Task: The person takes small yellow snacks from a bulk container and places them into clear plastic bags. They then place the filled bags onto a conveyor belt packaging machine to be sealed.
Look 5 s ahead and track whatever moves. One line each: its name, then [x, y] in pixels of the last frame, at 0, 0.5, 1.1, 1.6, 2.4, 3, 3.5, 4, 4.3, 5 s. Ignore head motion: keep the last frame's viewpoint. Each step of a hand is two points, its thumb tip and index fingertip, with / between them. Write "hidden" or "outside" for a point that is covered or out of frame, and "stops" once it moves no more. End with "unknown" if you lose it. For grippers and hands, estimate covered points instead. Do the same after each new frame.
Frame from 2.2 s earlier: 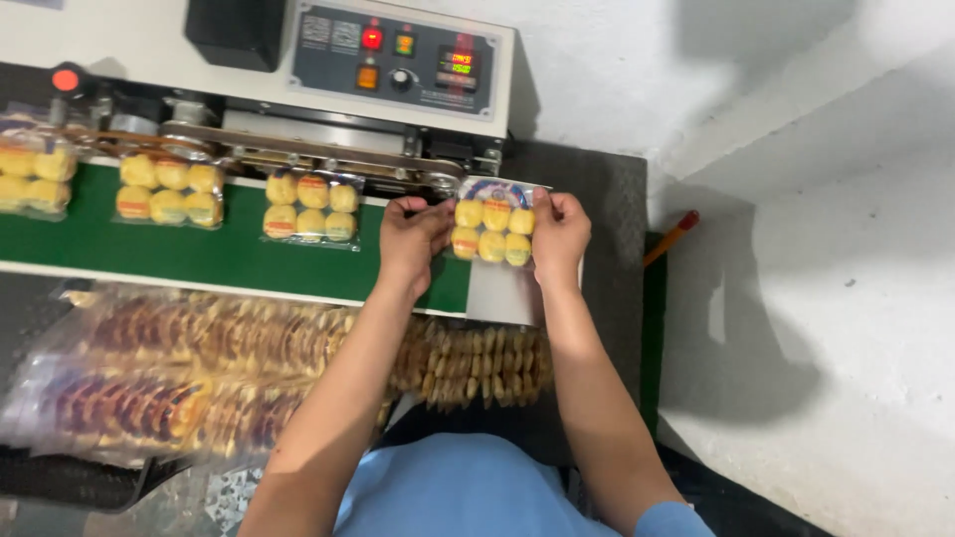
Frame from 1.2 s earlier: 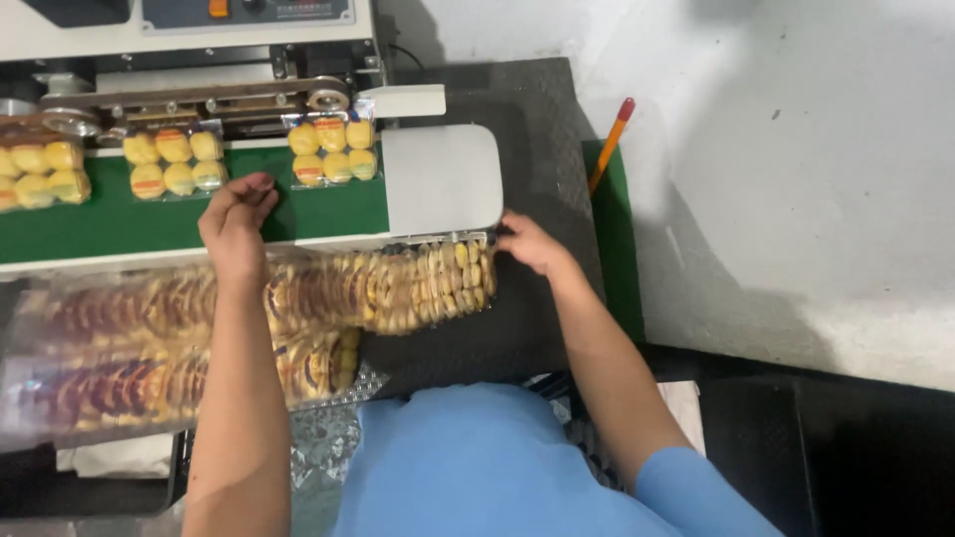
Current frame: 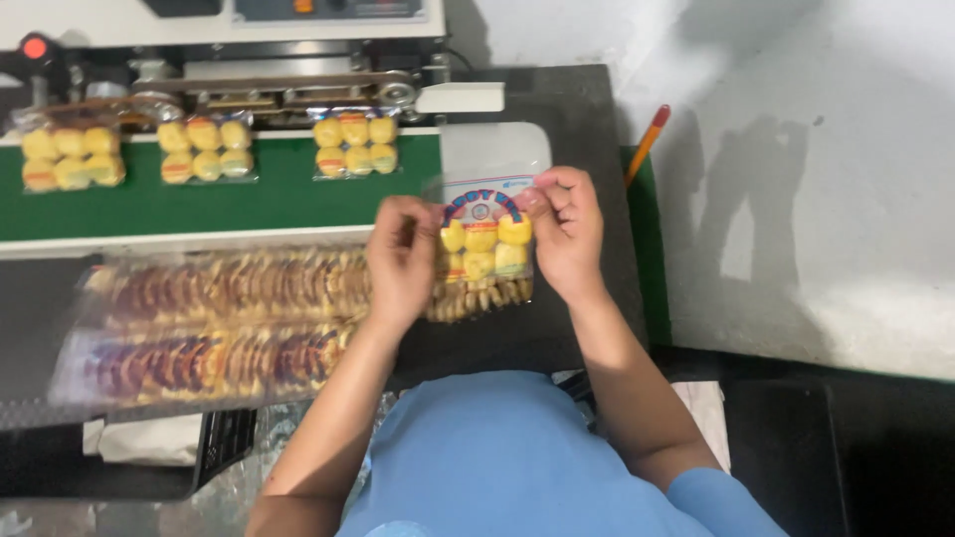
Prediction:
clear bag of six yellow snacks: [485, 237] [424, 197] [454, 131] [402, 116] [280, 125] stops
clear bag of six yellow snacks: hidden hidden hidden hidden [529, 267] [625, 248] [563, 222] [444, 145] [423, 113] [402, 80]
left hand: [431, 211]/[430, 217] [395, 201]/[393, 183] [424, 120]/[407, 129] [368, 176]/[374, 179] [338, 186]/[337, 183] [517, 255]/[515, 235] [497, 193]/[473, 210] [408, 171]/[415, 142] [411, 161]/[404, 156] [359, 131]/[349, 132]
right hand: [527, 192]/[538, 180] [472, 187]/[460, 174] [506, 109]/[516, 94] [462, 89]/[476, 69] [517, 251]/[514, 231] [619, 237]/[628, 238] [590, 185]/[613, 179] [486, 152]/[486, 134] [476, 142]/[469, 131] [461, 88]/[465, 90]

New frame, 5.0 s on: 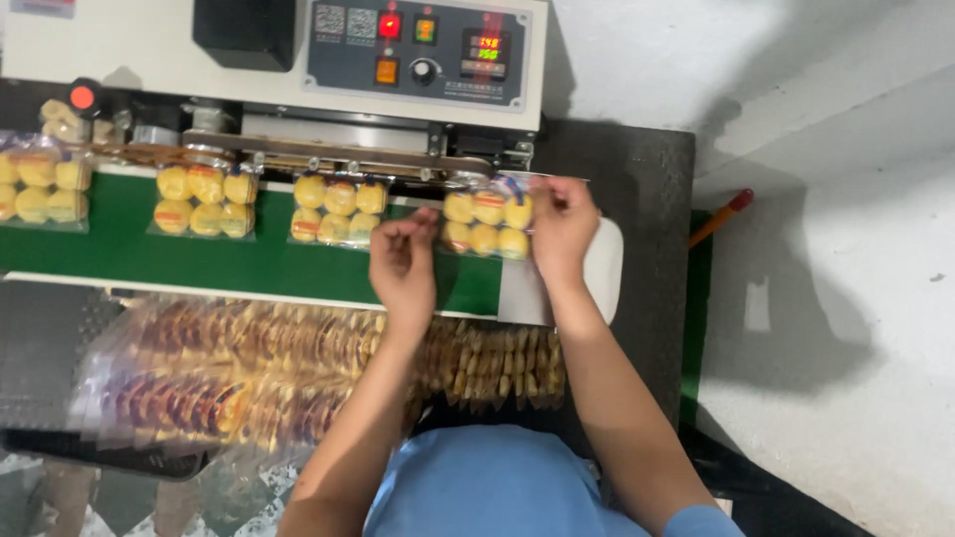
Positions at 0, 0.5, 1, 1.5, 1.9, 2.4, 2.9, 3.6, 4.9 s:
clear bag of six yellow snacks: [488, 218] [234, 304] stops
clear bag of six yellow snacks: hidden hidden [555, 374] [607, 382] [672, 446] [649, 435] [561, 424] [498, 322] [458, 311]
left hand: [424, 227]/[414, 230] [370, 253]/[391, 233] [363, 255]/[372, 237] [496, 422]/[519, 420] [627, 412]/[623, 379] [590, 367]/[580, 375] [510, 354]/[484, 374] [466, 313]/[460, 284] [416, 268]/[404, 249]
right hand: [540, 180]/[544, 182] [614, 295]/[613, 297] [554, 343]/[555, 323] [633, 367]/[638, 360] [678, 388]/[681, 380] [632, 412]/[643, 382] [578, 357]/[590, 345] [532, 314]/[546, 279] [580, 209]/[580, 219]

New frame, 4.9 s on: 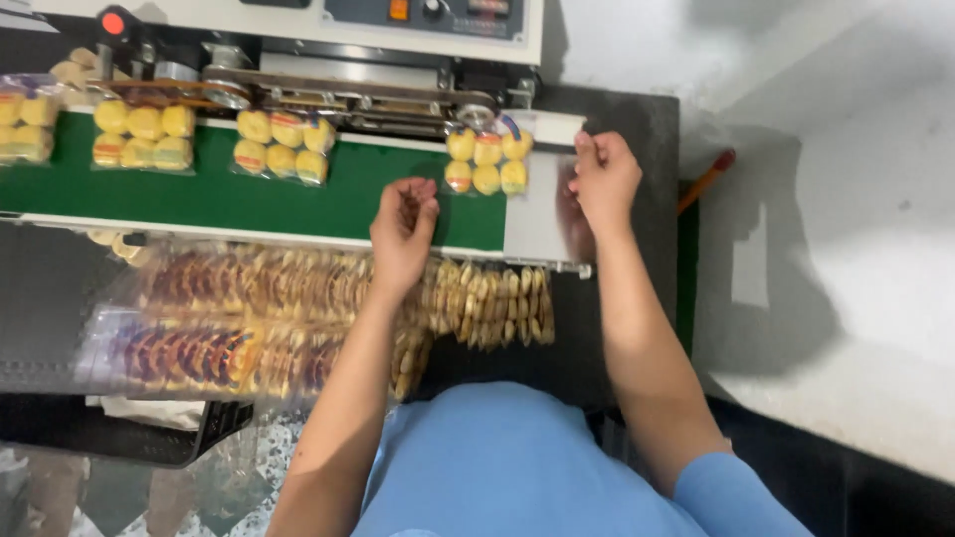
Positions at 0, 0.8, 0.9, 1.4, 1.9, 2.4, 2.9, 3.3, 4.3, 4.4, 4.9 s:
clear bag of six yellow snacks: [546, 304] [570, 327] [566, 329] [602, 360] [656, 375] [702, 357] [593, 244] [540, 164] [484, 193] stops
clear bag of six yellow snacks: hidden hidden hidden hidden hidden hidden hidden hidden [532, 319] [535, 324] [593, 322]
left hand: [430, 203]/[418, 184] [508, 312]/[509, 312] [539, 354]/[543, 351] [596, 385]/[573, 330] [596, 324]/[586, 324] [575, 293]/[595, 277] [503, 219]/[504, 219] [493, 151]/[469, 153] [390, 211]/[394, 205] [388, 210]/[391, 206] [528, 364]/[544, 356]
right hand: [581, 145]/[581, 157] [588, 328]/[587, 331] [582, 328]/[585, 330] [599, 334]/[598, 344] [637, 323]/[638, 316] [668, 279]/[676, 276] [585, 222]/[595, 216] [577, 139]/[577, 142] [542, 308]/[542, 283] [535, 305]/[538, 290] [624, 301]/[628, 299]

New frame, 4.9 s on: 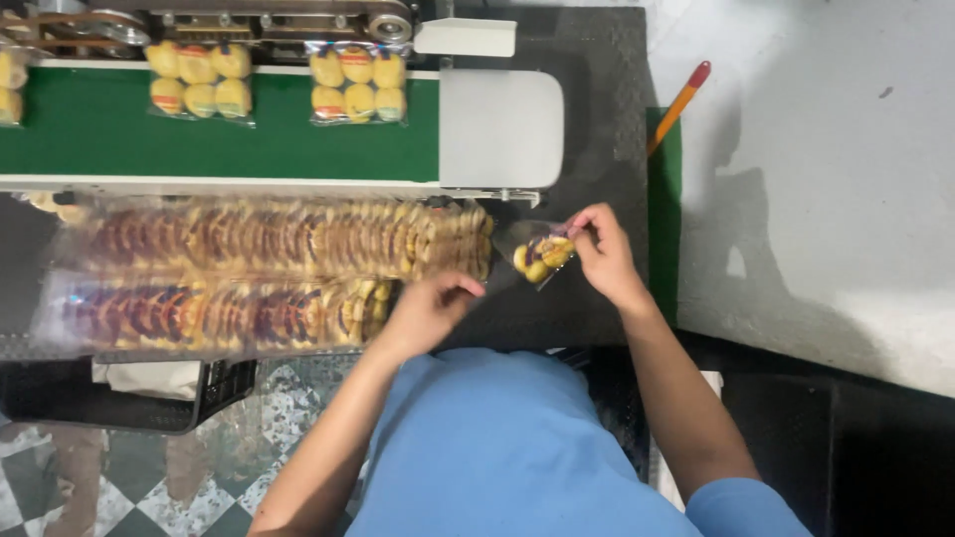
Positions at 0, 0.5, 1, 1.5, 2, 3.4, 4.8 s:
clear bag of six yellow snacks: [542, 252] [531, 238] [493, 252] [400, 217] [393, 148] [419, 85] [338, 84]
clear bag of six yellow snacks: hidden hidden hidden hidden hidden [463, 237] [529, 232]
left hand: [467, 297]/[483, 287] [535, 220]/[528, 204] [469, 215]/[476, 222] [336, 172]/[317, 182] [339, 141]/[328, 106] [339, 115]/[341, 109] [489, 186]/[491, 202]
right hand: [574, 228]/[576, 225] [570, 213]/[583, 184] [510, 220]/[508, 208] [445, 167]/[470, 171] [427, 137]/[429, 100] [474, 50]/[477, 58] [568, 175]/[581, 174]

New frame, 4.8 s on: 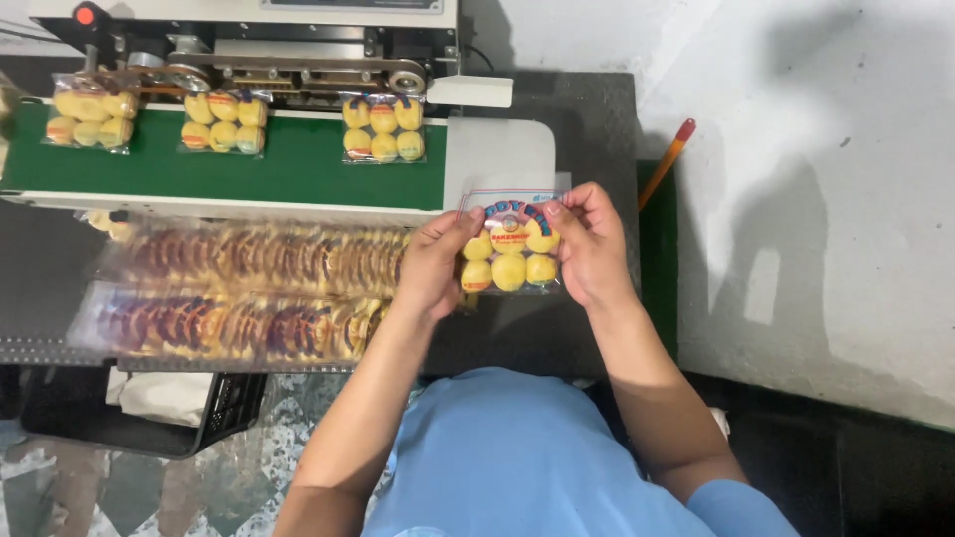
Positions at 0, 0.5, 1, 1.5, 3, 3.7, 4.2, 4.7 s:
clear bag of six yellow snacks: [510, 243] [443, 221] [375, 156] [433, 96] [192, 100] stops
clear bag of six yellow snacks: hidden hidden hidden hidden [509, 262] [429, 124] outside outside
left hand: [482, 209]/[484, 224] [419, 195]/[416, 190] [396, 174]/[392, 157] [434, 114]/[420, 120] [414, 224]/[415, 224] [440, 170]/[410, 174] [392, 143]/[402, 116] [416, 132]/[409, 129]
right hand: [551, 202]/[563, 203] [518, 179]/[523, 174] [464, 164]/[462, 145] [513, 100]/[511, 108] [552, 271]/[558, 276] [507, 161]/[522, 135] [479, 127]/[487, 114] [479, 133]/[486, 131]

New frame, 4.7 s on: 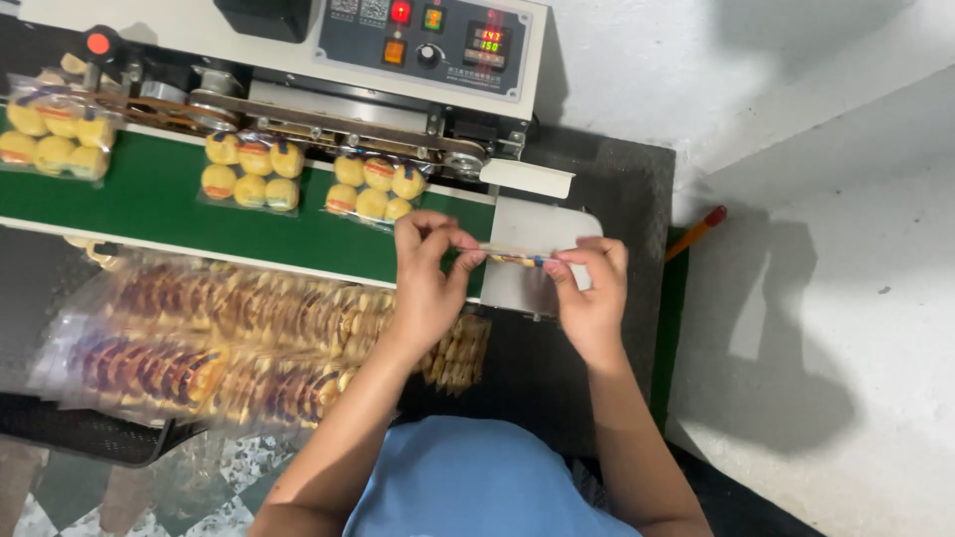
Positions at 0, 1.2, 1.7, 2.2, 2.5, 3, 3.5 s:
clear bag of six yellow snacks: [515, 257] [469, 285] [455, 361] stops
clear bag of six yellow snacks: hidden [476, 358] [476, 358] [531, 370] [526, 401] [500, 366] [501, 312]
left hand: [481, 249]/[475, 245] [459, 275]/[451, 237] [431, 287]/[418, 251] [419, 330]/[419, 319] [507, 357]/[502, 359] [483, 328]/[485, 327] [457, 285]/[461, 269]
right hand: [547, 258]/[555, 256] [539, 179]/[549, 189] [482, 346]/[489, 313] [562, 363]/[566, 359] [562, 383]/[573, 368] [516, 349]/[524, 333] [552, 287]/[567, 285]

